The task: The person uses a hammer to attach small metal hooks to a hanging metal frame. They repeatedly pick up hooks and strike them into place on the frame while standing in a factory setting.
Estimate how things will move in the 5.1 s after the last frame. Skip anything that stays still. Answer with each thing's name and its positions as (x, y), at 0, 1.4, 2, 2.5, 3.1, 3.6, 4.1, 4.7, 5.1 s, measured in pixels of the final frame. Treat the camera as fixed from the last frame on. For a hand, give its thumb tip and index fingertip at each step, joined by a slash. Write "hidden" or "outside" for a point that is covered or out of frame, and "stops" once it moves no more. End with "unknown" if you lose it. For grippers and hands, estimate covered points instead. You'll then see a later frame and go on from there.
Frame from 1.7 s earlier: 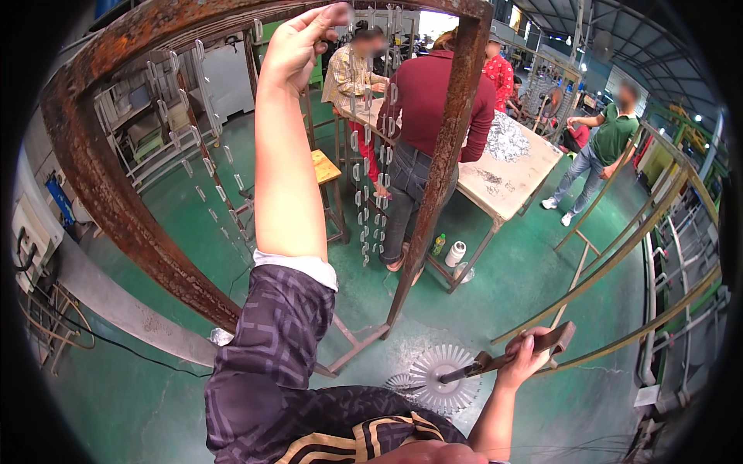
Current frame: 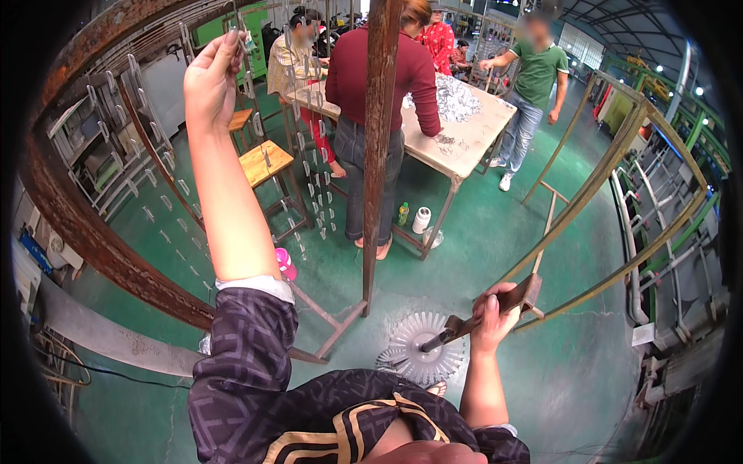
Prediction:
wire string of small metal parts: (267, 162) (357, 317) (365, 329) (373, 352) (383, 358) (384, 356) hidden hidden hidden
left hand: (231, 36)/(242, 33) (361, 303)/(362, 298) (366, 321)/(366, 317) (372, 342)/(372, 339) (381, 352)/(382, 348) (382, 352)/(384, 345) (333, 383)/(332, 380) (345, 370)/(343, 369) (340, 373)/(336, 373)
right hand: (485, 298)/(503, 282) (505, 282)/(498, 287) (509, 275)/(500, 285) (507, 273)/(500, 281) (507, 278)/(500, 284) (484, 287)/(502, 274) (465, 295)/(483, 279) (456, 301)/(465, 297) (454, 297)/(463, 299)

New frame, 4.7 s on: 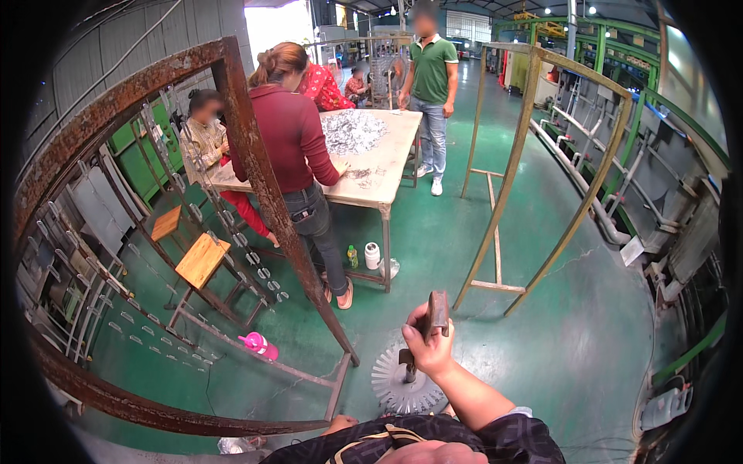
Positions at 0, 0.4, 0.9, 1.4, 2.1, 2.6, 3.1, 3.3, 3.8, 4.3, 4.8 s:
left hand: (356, 422)/(354, 422) (352, 426)/(349, 428) (354, 427)/(352, 426) (352, 428)/(351, 427) (352, 429)/(351, 426) (353, 429)/(351, 427) (353, 429)/(351, 427) (354, 427)/(352, 425) (331, 368)/(332, 365) (139, 132)/(140, 124) (144, 111)/(163, 101)
right hand: (402, 331)/(410, 323) (399, 328)/(408, 327) (398, 330)/(407, 322) (398, 335)/(407, 327) (399, 334)/(408, 324) (396, 332)/(407, 323) (393, 327)/(403, 324) (392, 325)/(403, 322) (410, 327)/(420, 311) (420, 327)/(436, 296) (426, 324)/(444, 290)

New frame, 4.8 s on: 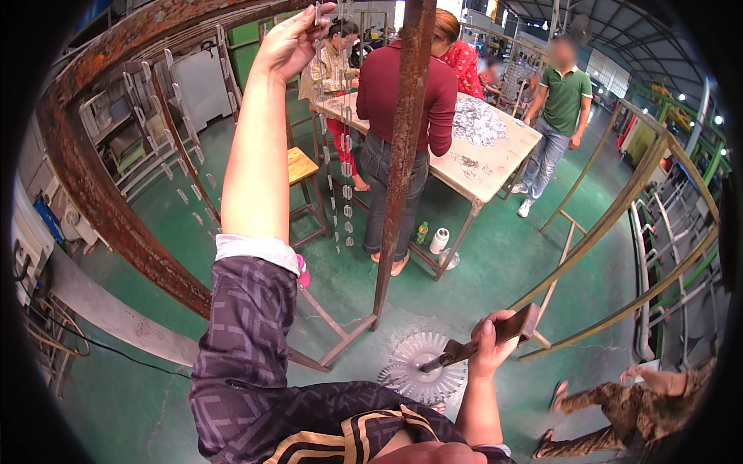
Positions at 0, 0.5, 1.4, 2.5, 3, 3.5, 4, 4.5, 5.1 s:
metal rack with hooked handle and spoked discs: (455, 353) (454, 354) (450, 353) (447, 341) (443, 336) (441, 334) (442, 340) (450, 344) (453, 351)
wire string of small metal parts: (326, 145) (317, 144) (310, 164) (371, 306) (376, 365) (381, 376) (384, 377) hidden hidden
left hand: (308, 9)/(329, 9) (291, 1)/outside (283, 2)/(287, 5) (369, 276)/(372, 268) (372, 351)/(375, 347) (373, 368)/(377, 364) (378, 370)/(381, 366) (374, 327)/(373, 321) (318, 16)/(320, 11)
right hand: (480, 326)/(508, 304) (476, 329)/(493, 318) (489, 321)/(493, 322) (495, 316)/(494, 314) (498, 315)/(495, 310) (495, 315)/(493, 309) (496, 322)/(494, 317) (500, 321)/(498, 319) (490, 324)/(493, 322)

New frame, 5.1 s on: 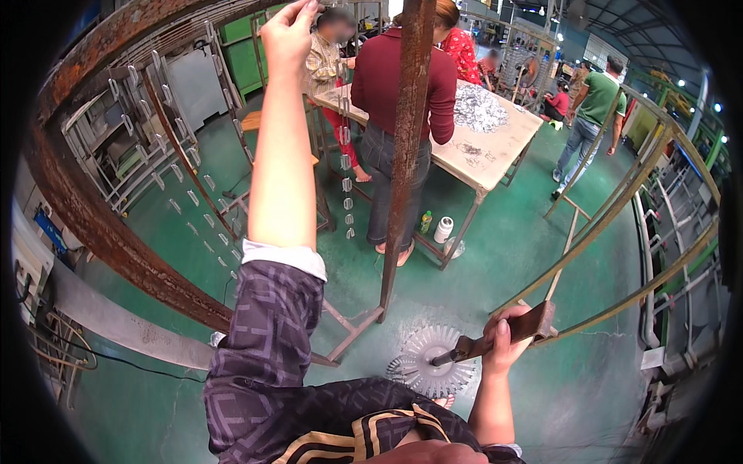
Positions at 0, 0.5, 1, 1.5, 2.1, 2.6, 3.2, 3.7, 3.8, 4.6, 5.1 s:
wire string of small metal parts: (345, 145) (342, 138) (328, 154) (336, 206) (381, 304) (388, 354) (393, 365) hidden hidden hidden hidden
wire string of small metal parts: hidden (360, 168) (360, 168) (360, 168) (360, 168) (360, 168) (360, 168) (360, 168) (360, 168) (346, 140) (341, 147)
left hand: (313, 6)/(315, 1) outside outside (325, 118)/(331, 113) (381, 282)/(383, 278) (386, 343)/(387, 339) (392, 357)/(392, 354) (386, 316)/(387, 313) (378, 270)/(379, 268) outside outside

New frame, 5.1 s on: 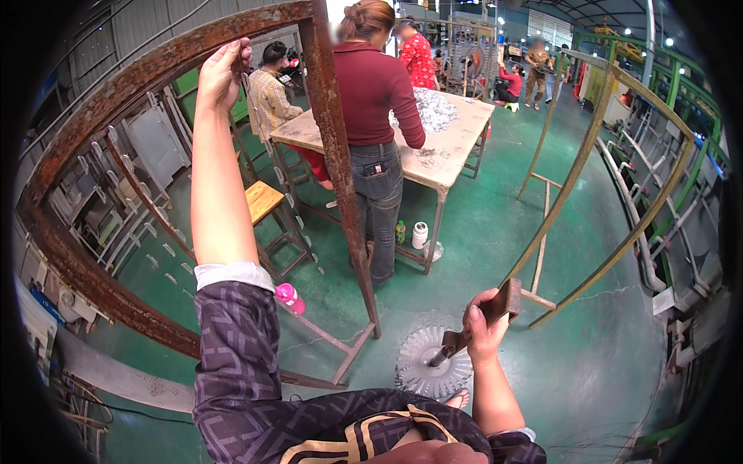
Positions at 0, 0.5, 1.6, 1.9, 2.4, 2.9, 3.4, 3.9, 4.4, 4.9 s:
metal rack with hooked handle and spoked discs: (453, 343) (450, 345) (443, 334) (434, 338) (430, 328) (429, 332) (433, 329) (437, 333) (445, 355) (453, 359)
wire string of small metal parts: (284, 180) (270, 189) (367, 343) (390, 386) (405, 400) hidden hidden hidden hidden hidden
left hand: (236, 43)/(247, 42) (227, 57)/(241, 62) (370, 331)/(369, 340) (389, 380)/(386, 389) (405, 397)/(397, 402) (410, 397)/(402, 402) (416, 397)/(421, 393) (405, 392)/(410, 386) (185, 216)/(180, 207) (138, 96)/(141, 97)
right hand: (469, 308)/(479, 303) (478, 308)/(482, 306) (485, 298)/(478, 293) (485, 306)/(471, 300) (495, 317)/(470, 305) (493, 325)/(472, 316) (499, 323)/(476, 315) (499, 321)/(478, 312) (497, 310)/(475, 301) (495, 317)/(472, 308)

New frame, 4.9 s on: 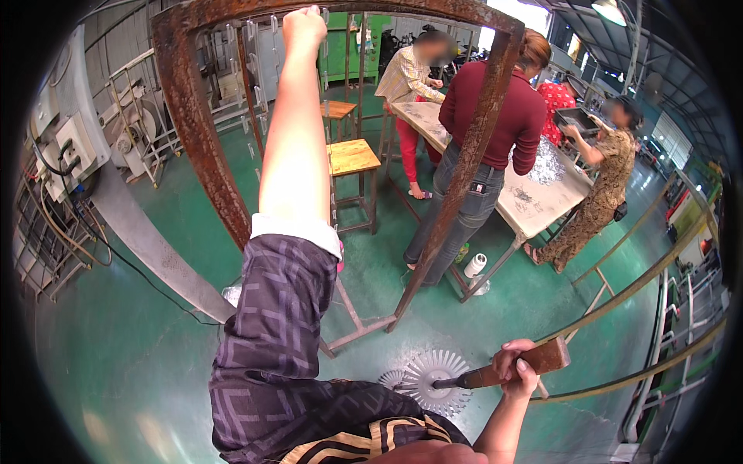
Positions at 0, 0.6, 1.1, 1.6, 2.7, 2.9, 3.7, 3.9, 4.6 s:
wire string of small metal parts: hidden (323, 127) (329, 129) (346, 158) (383, 365) (391, 378) (400, 386) hidden hidden
left hand: (311, 8)/(312, 10) (325, 11)/(340, 16) (331, 8)/(338, 15) (349, 33)/(352, 34) (389, 356)/(390, 350) (392, 372)/(393, 368) (396, 387)/(398, 383) (392, 378)/(397, 371) (294, 31)/(267, 25)
right hand: (522, 364)/(508, 347) (521, 368)/(506, 350) (519, 367)/(504, 349) (519, 370)/(503, 352) (525, 350)/(510, 329) (526, 350)/(512, 329) (525, 351)/(512, 330) (525, 353)/(514, 333) (524, 356)/(513, 337)

